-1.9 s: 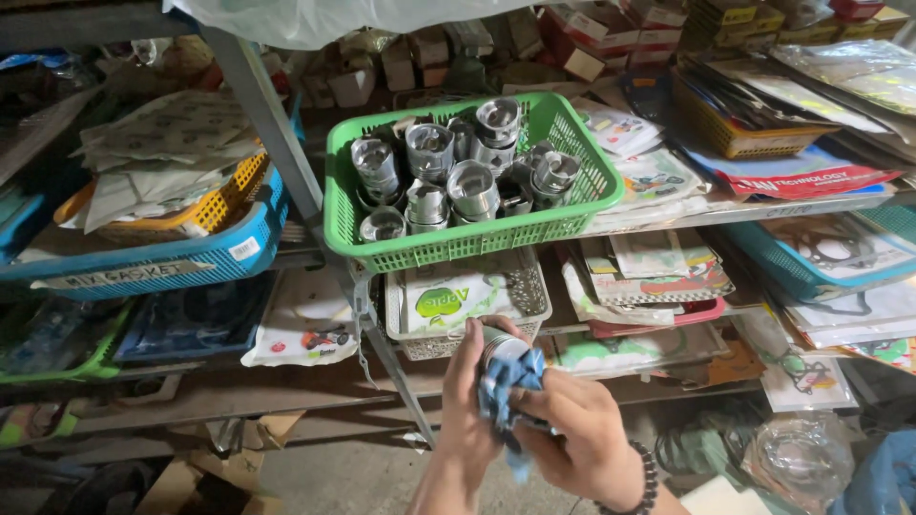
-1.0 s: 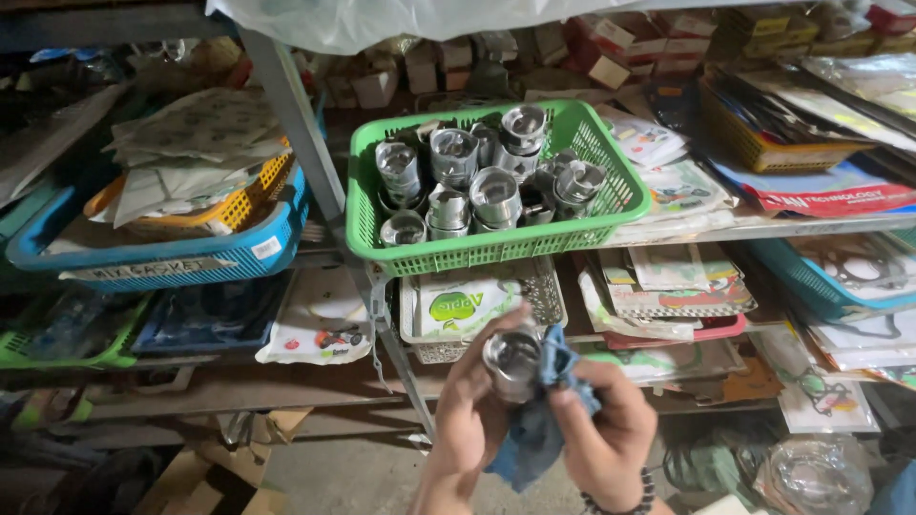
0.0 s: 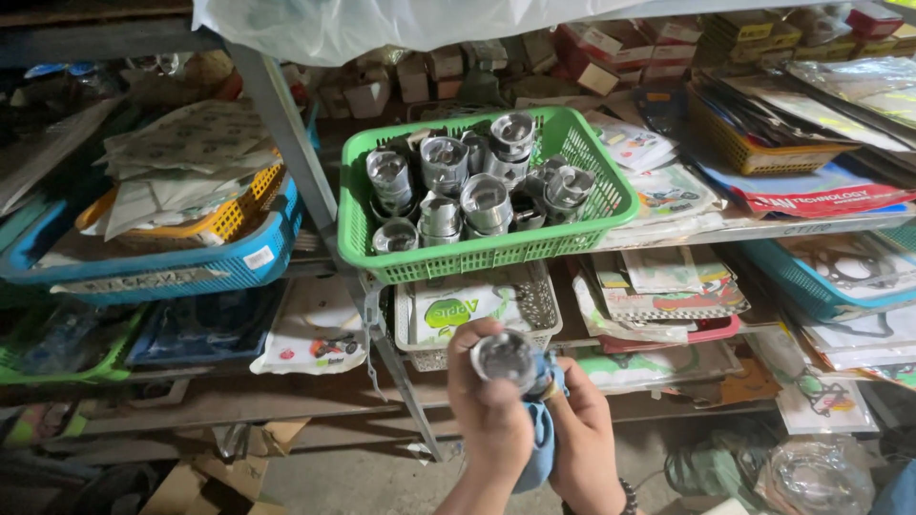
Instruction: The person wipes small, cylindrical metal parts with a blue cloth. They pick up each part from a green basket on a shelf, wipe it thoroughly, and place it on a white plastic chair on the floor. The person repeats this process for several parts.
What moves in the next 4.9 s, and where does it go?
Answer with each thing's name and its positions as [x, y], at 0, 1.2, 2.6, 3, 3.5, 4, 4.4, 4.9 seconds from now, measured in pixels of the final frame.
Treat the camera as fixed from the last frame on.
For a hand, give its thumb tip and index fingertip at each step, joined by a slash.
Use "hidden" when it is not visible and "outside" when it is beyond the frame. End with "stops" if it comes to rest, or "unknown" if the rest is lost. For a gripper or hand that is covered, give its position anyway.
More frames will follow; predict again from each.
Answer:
blue cloth: [540, 429] [542, 434] [641, 360] [638, 299] [620, 270] [620, 270] [624, 275] [632, 275]
small metal piston: [507, 362] [511, 355] [590, 255] [580, 166] [570, 162] [567, 166] [575, 175] [575, 175]
left hand: [496, 382]/[506, 329] [547, 387]/[506, 315] [599, 283]/[587, 225] [558, 181]/[565, 148] [535, 173]/[537, 170] [530, 174]/[534, 170] [532, 177]/[539, 172] [533, 178]/[539, 178]
right hand: [545, 387]/[534, 373] [570, 385]/[568, 377] [618, 288]/[623, 246] [603, 182]/[601, 150] [583, 171]/[586, 142] [583, 174]/[588, 139] [592, 180]/[598, 157] [598, 179]/[604, 173]

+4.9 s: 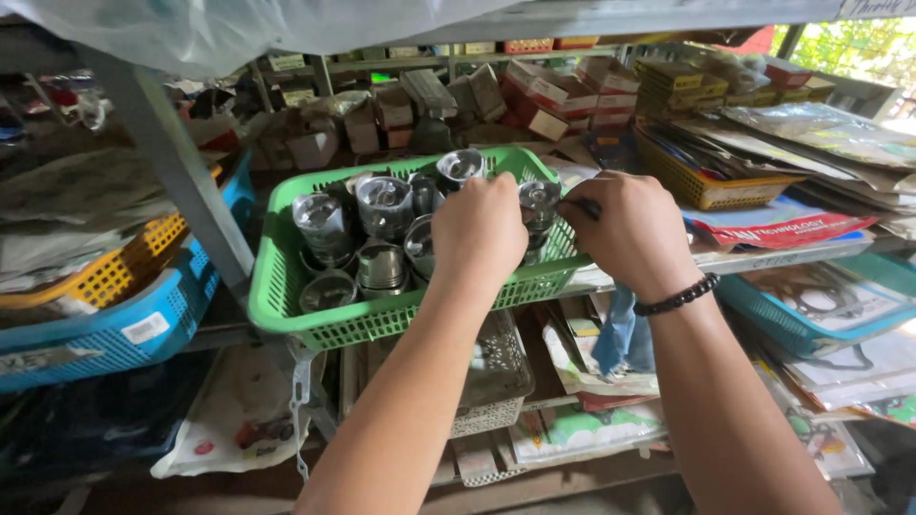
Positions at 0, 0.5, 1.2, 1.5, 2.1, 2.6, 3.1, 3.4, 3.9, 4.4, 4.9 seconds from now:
blue cloth: [623, 329] [773, 366] outside outside outside outside outside outside [762, 497] [537, 467] [492, 473]
small metal piston: hidden hidden outside outside outside outside outside outside [782, 408] [505, 362] [414, 408]
left hand: [492, 217]/[499, 217] [767, 282]/[755, 238] outside outside outside outside outside outside [741, 441]/[762, 381] [512, 416]/[481, 338] [434, 454]/[425, 374]
right hand: [569, 214]/[575, 208] [781, 298]/[779, 281] outside outside outside outside outside outside [821, 435]/[824, 419] [545, 372]/[538, 355] [521, 419]/[529, 352]

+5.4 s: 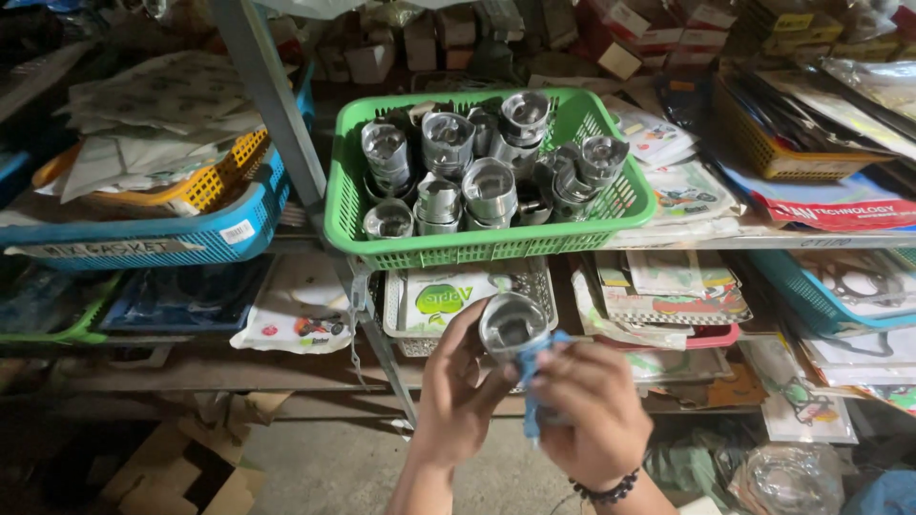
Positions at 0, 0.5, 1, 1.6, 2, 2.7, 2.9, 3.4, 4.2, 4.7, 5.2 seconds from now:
blue cloth: [538, 375] [539, 403] [577, 435] [540, 488] [580, 445] [549, 446] [567, 434] [539, 454] [560, 441] [559, 421] [559, 437]
small metal piston: [512, 329] [526, 357] [558, 374] [515, 392] [516, 410] [515, 398] [523, 400] [493, 410] [517, 405] [515, 416] [511, 414]
left hand: [526, 370]/[506, 301] [532, 393]/[519, 325] [562, 416]/[544, 336] [464, 385]/[499, 324] [471, 390]/[510, 363] [477, 371]/[508, 343] [546, 412]/[517, 346] [508, 422]/[475, 369] [498, 445]/[500, 349] [478, 453]/[507, 358] [450, 410]/[485, 376]
right hand: [530, 394]/[535, 381] [530, 447]/[531, 440] [570, 449]/[577, 436] [544, 508]/[555, 488] [593, 415]/[615, 396] [557, 422]/[568, 395] [559, 420]/[581, 405] [539, 437]/[562, 420] [558, 430]/[587, 420] [555, 389]/[573, 374] [557, 417]/[584, 410]

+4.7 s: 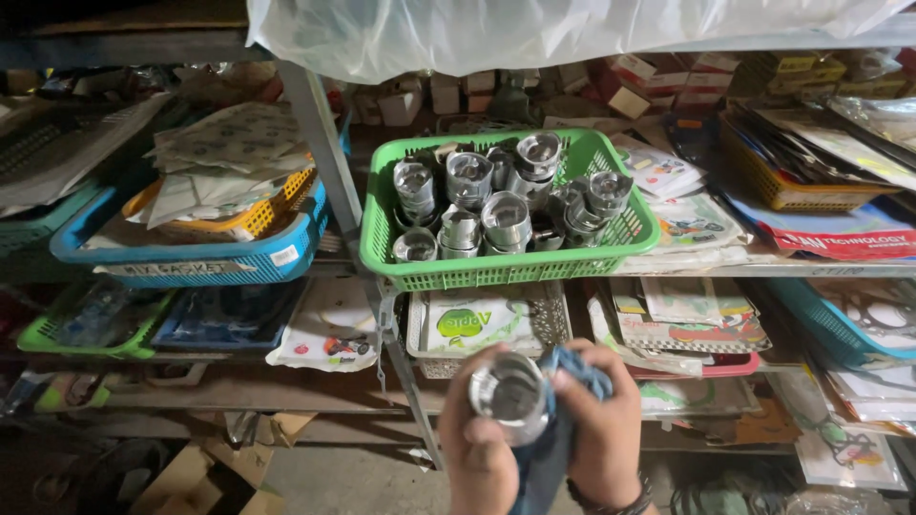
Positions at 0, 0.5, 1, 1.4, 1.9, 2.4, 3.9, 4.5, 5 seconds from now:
blue cloth: [558, 415] [556, 428] [570, 419] [572, 424] [549, 453] [558, 443] [557, 449] [566, 438] [550, 450]
small metal piston: [510, 395] [509, 397] [518, 417] [517, 410] [511, 399] [516, 404] [518, 394] [516, 388] [503, 377]
left hand: [477, 428]/[507, 352] [454, 397]/[488, 369] [500, 438]/[513, 368] [494, 406]/[519, 361] [476, 389]/[510, 358] [481, 397]/[519, 358] [482, 421]/[515, 352] [535, 450]/[490, 357] [517, 431]/[471, 349]
right hand: [554, 385]/[571, 372] [555, 410]/[580, 402] [559, 403]/[581, 396] [561, 412]/[584, 401] [540, 465]/[555, 453] [549, 433]/[578, 429] [546, 444]/[573, 446] [573, 409]/[578, 388] [539, 440]/[548, 424]

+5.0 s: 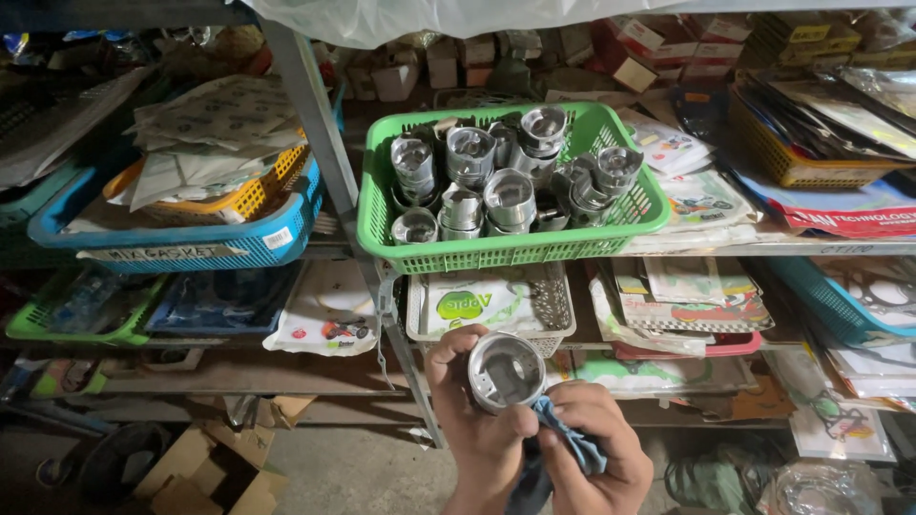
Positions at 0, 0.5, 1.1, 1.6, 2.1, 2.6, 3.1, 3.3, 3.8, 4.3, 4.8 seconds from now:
blue cloth: [555, 446] [564, 425] [557, 429] [557, 437] [575, 437] [560, 449] [571, 433] [571, 431] [574, 407] [569, 429] [541, 435]
small metal piston: [507, 373] [518, 385] [506, 383] [515, 378] [546, 382] [535, 366] [528, 391] [534, 386] [527, 379] [516, 384] [502, 365]
left hand: [523, 431]/[472, 343] [465, 401]/[517, 340] [434, 403]/[499, 322] [488, 357]/[520, 338] [524, 361]/[548, 343] [519, 373]/[537, 323] [521, 383]/[534, 339] [524, 376]/[538, 336] [493, 358]/[516, 341] [541, 402]/[530, 339] [477, 378]/[491, 314]
right hand: [543, 436]/[553, 419] [569, 400]/[580, 380] [555, 409]/[569, 391] [554, 419]/[569, 399] [584, 395]/[599, 377] [552, 429]/[569, 410] [569, 404]/[583, 385] [587, 404]/[588, 378] [586, 399]/[605, 361] [570, 428]/[577, 401] [541, 436]/[552, 396]

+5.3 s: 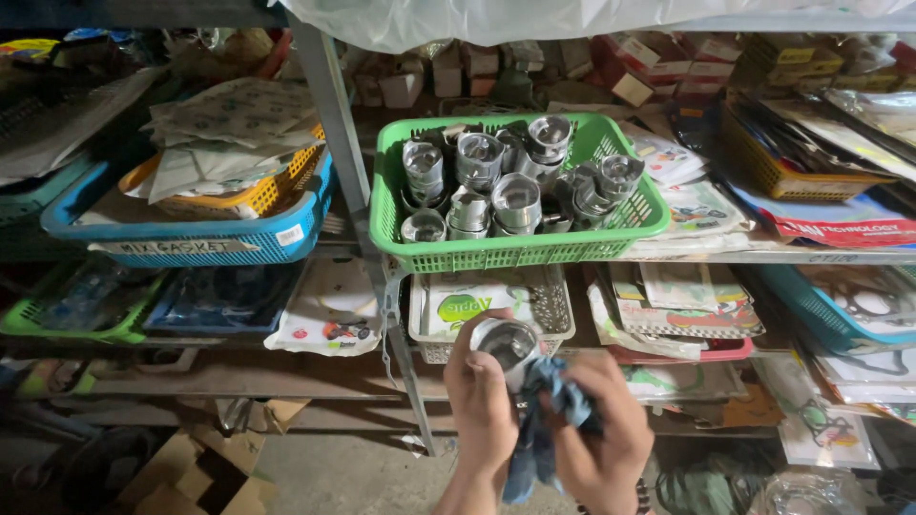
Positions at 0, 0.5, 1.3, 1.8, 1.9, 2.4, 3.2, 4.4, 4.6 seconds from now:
blue cloth: [547, 418] [556, 429] [571, 428] [558, 385] [554, 385] [561, 400] [584, 427] [541, 428] [542, 429]
small metal piston: [507, 353] [515, 363] [525, 389] [526, 391] [524, 391] [532, 388] [523, 383] [508, 353] [505, 351]
left hand: [481, 355]/[513, 314] [474, 388]/[520, 317] [488, 410]/[533, 335] [481, 396]/[538, 342] [476, 393]/[540, 342] [507, 378]/[547, 341] [466, 356]/[536, 329] [464, 380]/[505, 313] [504, 352]/[513, 312]
right hand: [552, 415]/[558, 375] [563, 408]/[574, 380] [583, 403]/[576, 369] [542, 387]/[527, 354] [545, 393]/[525, 357] [557, 407]/[527, 368] [579, 381]/[578, 344] [543, 401]/[570, 378] [555, 404]/[568, 380]

